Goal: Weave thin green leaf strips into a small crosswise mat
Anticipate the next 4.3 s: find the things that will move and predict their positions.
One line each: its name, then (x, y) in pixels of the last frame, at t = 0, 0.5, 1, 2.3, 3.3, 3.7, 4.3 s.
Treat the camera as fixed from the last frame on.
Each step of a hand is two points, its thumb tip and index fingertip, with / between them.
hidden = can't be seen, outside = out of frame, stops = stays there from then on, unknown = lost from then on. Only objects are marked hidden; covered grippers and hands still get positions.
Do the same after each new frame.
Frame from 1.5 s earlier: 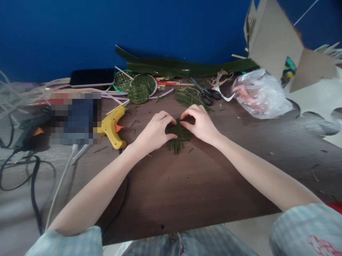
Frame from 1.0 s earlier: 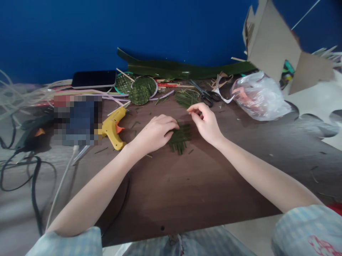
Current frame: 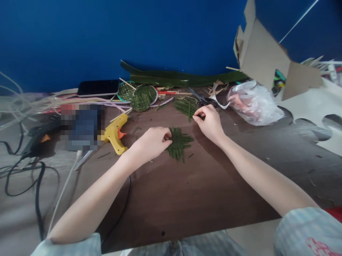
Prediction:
thin green leaf strip: hidden hidden (190, 114) (173, 124) (174, 125) (171, 129) (169, 132)
left hand: (168, 141)/(170, 142) (165, 131)/(169, 130) (172, 143)/(170, 132) (168, 143)/(161, 132) stops
right hand: (196, 117)/(197, 117) (196, 115)/(198, 117) (196, 114)/(192, 112) (183, 124)/(182, 123) (181, 124)/(180, 123) (174, 128)/(175, 127) (172, 133)/(173, 133)

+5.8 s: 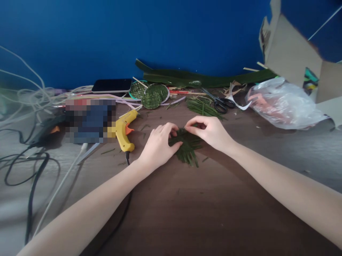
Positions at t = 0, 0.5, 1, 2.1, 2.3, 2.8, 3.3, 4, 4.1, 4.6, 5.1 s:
left hand: (177, 143)/(176, 134) (174, 135)/(175, 138) (170, 131)/(173, 140) (172, 131)/(173, 140) (170, 137)/(177, 136) (168, 138)/(178, 137) stops
right hand: (185, 129)/(186, 131) (185, 127)/(178, 123) (181, 137)/(180, 135) (186, 137)/(181, 139) (190, 136)/(182, 137) (185, 130)/(186, 125) (188, 134)/(183, 136) (188, 134)/(181, 138) stops

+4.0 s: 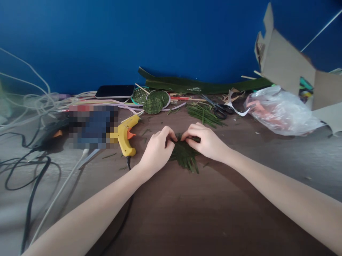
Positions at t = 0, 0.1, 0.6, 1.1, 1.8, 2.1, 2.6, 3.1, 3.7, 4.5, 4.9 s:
left hand: (168, 143)/(174, 141) (168, 143)/(174, 141) (167, 142)/(173, 142) (168, 143)/(177, 144) (167, 144)/(177, 142) (168, 144)/(178, 143) (174, 148)/(182, 144) (170, 146)/(180, 141) (168, 145)/(178, 137) stops
right hand: (189, 139)/(183, 143) (189, 139)/(182, 143) (187, 139)/(180, 143) (187, 140)/(180, 142) (187, 140)/(181, 140) (187, 138)/(181, 138) (186, 136)/(181, 136) (189, 134)/(178, 129) (185, 140)/(181, 136) (187, 139)/(184, 137) (189, 139)/(184, 139)

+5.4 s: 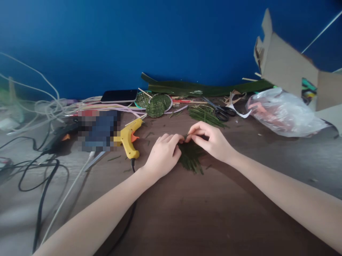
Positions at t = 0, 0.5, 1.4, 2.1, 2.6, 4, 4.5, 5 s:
right hand: (193, 138)/(191, 135) (194, 137)/(193, 132) (188, 139)/(187, 143) (188, 138)/(186, 143) (190, 141)/(190, 146) (188, 139)/(184, 142) stops

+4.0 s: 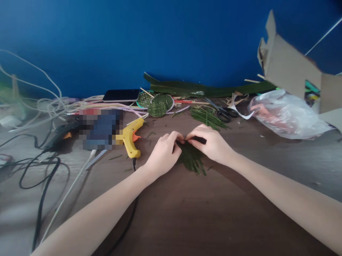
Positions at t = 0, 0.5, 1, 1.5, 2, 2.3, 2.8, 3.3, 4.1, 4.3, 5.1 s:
left hand: (174, 147)/(183, 144) (175, 147)/(182, 143) (182, 149)/(185, 145) (178, 149)/(184, 144) (178, 150)/(185, 145) (178, 149)/(186, 146) (179, 149)/(188, 143) (178, 149)/(186, 140) (178, 150)/(188, 133) (178, 150)/(185, 133) (191, 158)/(185, 141)
right hand: (190, 140)/(186, 142) (195, 140)/(188, 144) (195, 140)/(187, 144) (195, 135)/(192, 137) (194, 135)/(191, 135) (192, 134)/(190, 133) (190, 134)/(187, 132) (189, 142)/(189, 136) (190, 142)/(192, 143) (190, 142)/(191, 144) (191, 140)/(190, 141)

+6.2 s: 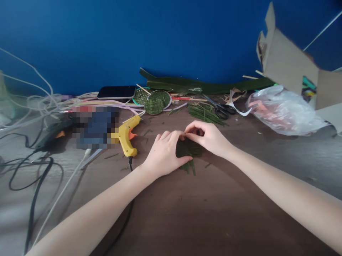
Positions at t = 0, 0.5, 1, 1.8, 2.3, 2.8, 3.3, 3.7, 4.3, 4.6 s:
small woven green leaf mat: (186, 150) (185, 148) (185, 148) (184, 148) (183, 140) stops
left hand: (187, 157)/(184, 140) (186, 154)/(182, 139) (187, 153)/(179, 139) (187, 153)/(181, 139) (174, 145)/(181, 143) (178, 145)/(175, 139) (179, 146)/(174, 140) (180, 146)/(174, 141) (179, 146)/(176, 137) (180, 145)/(176, 138)
right hand: (186, 136)/(186, 136) (191, 140)/(191, 140) (190, 142)/(189, 140) (188, 142)/(188, 141) (190, 141)/(190, 145) (191, 141)/(191, 142) (188, 143)/(186, 139) stops

